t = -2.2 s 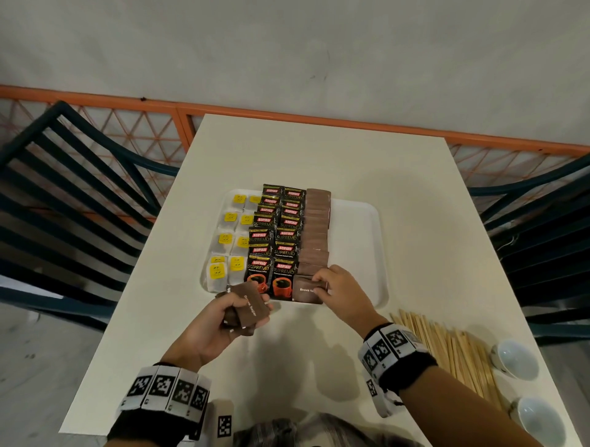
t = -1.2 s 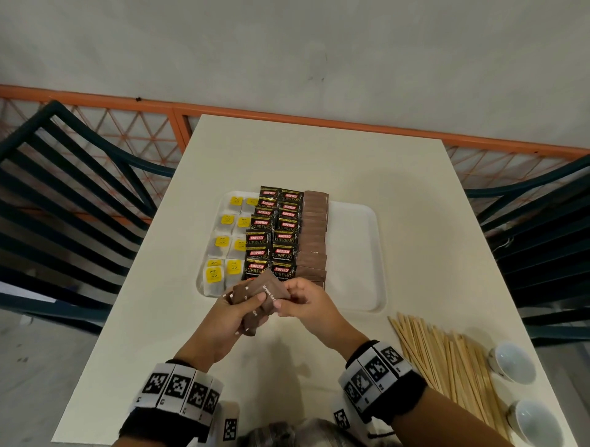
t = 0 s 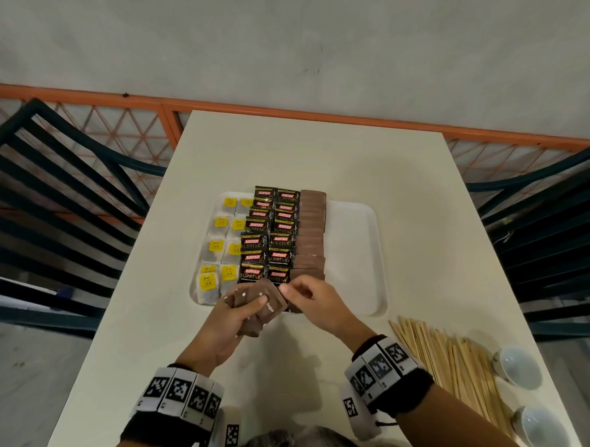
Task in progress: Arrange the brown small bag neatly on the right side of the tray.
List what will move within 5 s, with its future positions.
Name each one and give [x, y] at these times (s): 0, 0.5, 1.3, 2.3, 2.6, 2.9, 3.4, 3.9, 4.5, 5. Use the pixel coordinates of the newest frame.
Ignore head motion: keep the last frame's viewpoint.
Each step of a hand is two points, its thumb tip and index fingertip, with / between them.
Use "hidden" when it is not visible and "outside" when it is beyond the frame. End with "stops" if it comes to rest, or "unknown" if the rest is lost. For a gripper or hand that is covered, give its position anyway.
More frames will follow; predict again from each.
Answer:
brown sugar packet: [269, 299] [271, 288] [310, 264] stops
brown sugar packet: hidden hidden [260, 301] [276, 281] [306, 248] stops
brown sugar packet: hidden hidden hidden hidden [245, 307] [252, 300] [263, 292] [274, 261] [310, 233] [307, 232]
brown sugar packet: hidden hidden hidden hidden hidden hidden hidden [249, 304] [257, 295] [265, 284]
left hand: [265, 298]/[267, 288] [266, 294]/[270, 291] [259, 293]/[270, 283] [258, 284]/[269, 285] [250, 281]/[261, 281] [250, 295]/[264, 279] [262, 293]/[265, 271] [251, 289]/[260, 275] [258, 284]/[263, 272] [255, 273]/[263, 264]
right hand: [281, 286]/[283, 290] [275, 298]/[276, 290] [319, 264]/[325, 260] [285, 276]/[283, 273] [314, 246]/[315, 243] [315, 244]/[320, 240] [305, 242]/[309, 237] [283, 260]/[283, 256] [315, 225]/[318, 223] [297, 232]/[300, 233]

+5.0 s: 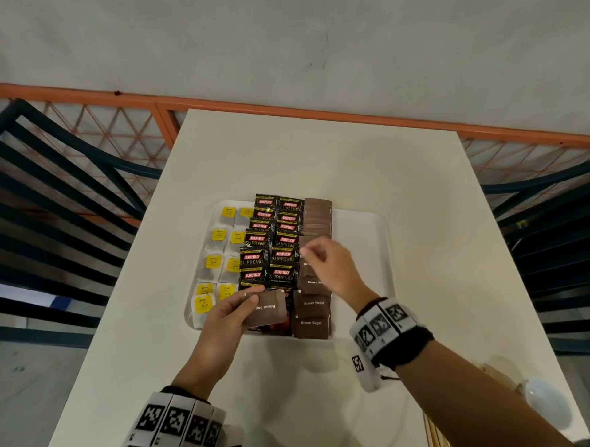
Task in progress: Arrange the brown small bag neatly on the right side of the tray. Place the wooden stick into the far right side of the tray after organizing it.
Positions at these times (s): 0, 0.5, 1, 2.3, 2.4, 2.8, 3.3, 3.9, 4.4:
brown sugar packet: [266, 308] [271, 292] [303, 238] [316, 232] stops
bundle of wooden stir sticks: [435, 431] [435, 431] [435, 431] [495, 435] [500, 434] [508, 432] [497, 411] [500, 403] [502, 402]
left hand: [255, 297]/[263, 286] [269, 310]/[264, 307] [241, 311]/[249, 307] [402, 408]/[409, 411] [418, 410]/[424, 405] [456, 401]/[438, 390] [495, 398]/[459, 389] [474, 383]/[460, 387] [482, 395]/[486, 408]
right hand: [301, 249]/[304, 248] [278, 289]/[276, 284] [311, 238]/[309, 230] [434, 416]/[480, 408] [438, 416]/[503, 405] [449, 417]/[476, 403] [434, 417]/[456, 400] [446, 406]/[459, 381] [446, 401]/[455, 384]

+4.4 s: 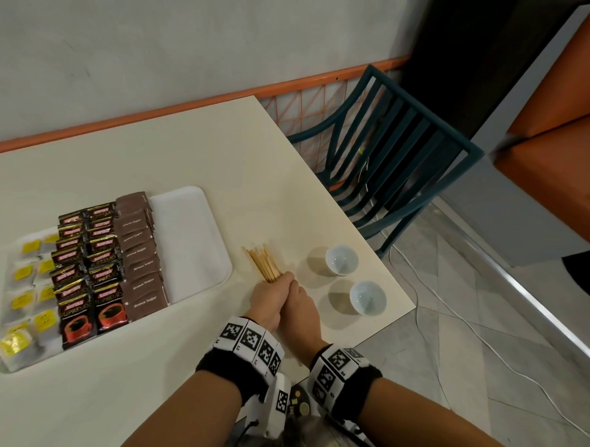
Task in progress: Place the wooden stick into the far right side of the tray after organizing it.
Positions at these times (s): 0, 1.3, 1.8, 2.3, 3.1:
bundle of wooden stir sticks: [267, 269] [234, 281] [224, 285] [216, 288] [156, 347]
left hand: [294, 278]/[296, 285] [260, 273]/[244, 263] unknown
right hand: [276, 298]/[284, 283] [249, 302]/[265, 239] [214, 282]/[207, 273] [249, 246]/[243, 236] [208, 305]/[209, 303]

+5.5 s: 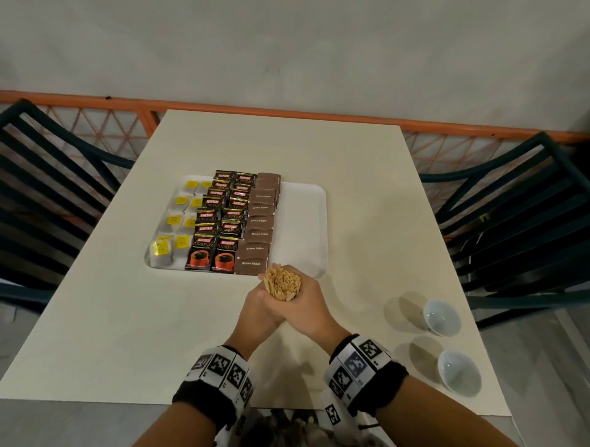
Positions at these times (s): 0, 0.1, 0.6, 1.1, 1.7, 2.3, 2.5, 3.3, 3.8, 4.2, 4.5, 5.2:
bundle of wooden stir sticks: [282, 283] [284, 280] [285, 276] [286, 261] [287, 242] [278, 256] [270, 267] [269, 291] [249, 269] [282, 247] [300, 238] [301, 228]
left hand: [291, 301]/[295, 289] [291, 296]/[294, 294] [278, 317]/[257, 247] [298, 275]/[302, 276] [241, 246]/[270, 254] [229, 232]/[251, 232] [253, 222]/[268, 218] [279, 275]/[277, 276] [263, 232]/[260, 243] [285, 220]/[270, 209] [300, 213]/[298, 226] [294, 212]/[300, 222]
right hand: [259, 292]/[266, 272] [262, 288]/[265, 276] [262, 282]/[269, 267] [266, 285]/[265, 288] [269, 228]/[274, 224] [256, 256]/[262, 245] [243, 277]/[252, 261] [253, 289]/[252, 289] [229, 285]/[231, 275] [259, 246]/[261, 235] [287, 228]/[282, 232] [299, 220]/[298, 227]

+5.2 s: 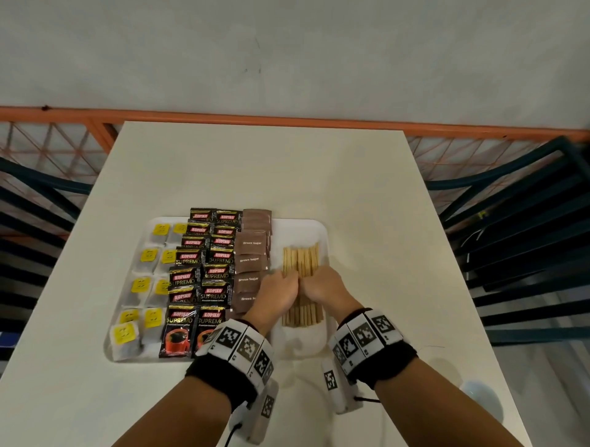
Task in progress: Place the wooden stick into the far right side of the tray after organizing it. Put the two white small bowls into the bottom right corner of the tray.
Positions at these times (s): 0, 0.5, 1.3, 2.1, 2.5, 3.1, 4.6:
bundle of wooden stir sticks: [301, 284] [300, 283] [273, 195] stops
white plastic tray: [225, 286] [225, 286] [225, 286] [230, 279] [224, 235] [218, 196] [213, 194]
left hand: [293, 269]/[299, 278] [292, 285]/[292, 292] [184, 341]/[152, 317] [134, 352]/[120, 338] [130, 296]/[128, 283] [133, 248]/[132, 233] [443, 423]/[459, 404]
right hand: [298, 276]/[298, 285] [306, 284]/[317, 291] [304, 341]/[332, 299] [311, 350]/[323, 320] [299, 291]/[310, 277] [284, 246]/[300, 234] outside

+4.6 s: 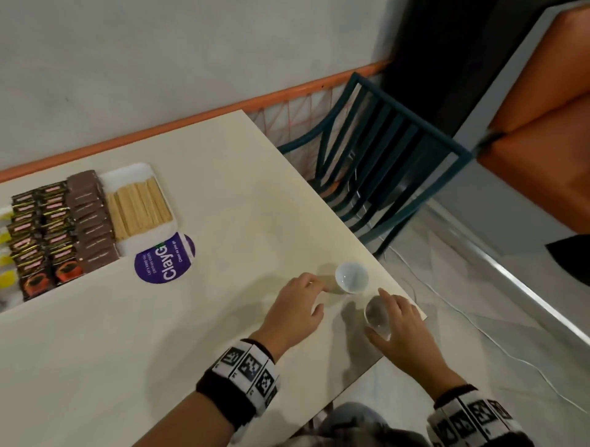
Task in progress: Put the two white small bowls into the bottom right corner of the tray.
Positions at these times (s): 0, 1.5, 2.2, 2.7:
small white bowl: [351, 277] [187, 219] [183, 195] [185, 195]
small white bowl: [379, 315] [236, 179] [184, 175] [180, 174]
left hand: [323, 300]/[331, 282] [201, 223]/[167, 201] [196, 195]/[163, 183] [197, 197]/[167, 185]
right hand: [361, 335]/[377, 293] [230, 192]/[223, 159] [174, 183]/[176, 156] [177, 182]/[171, 154]

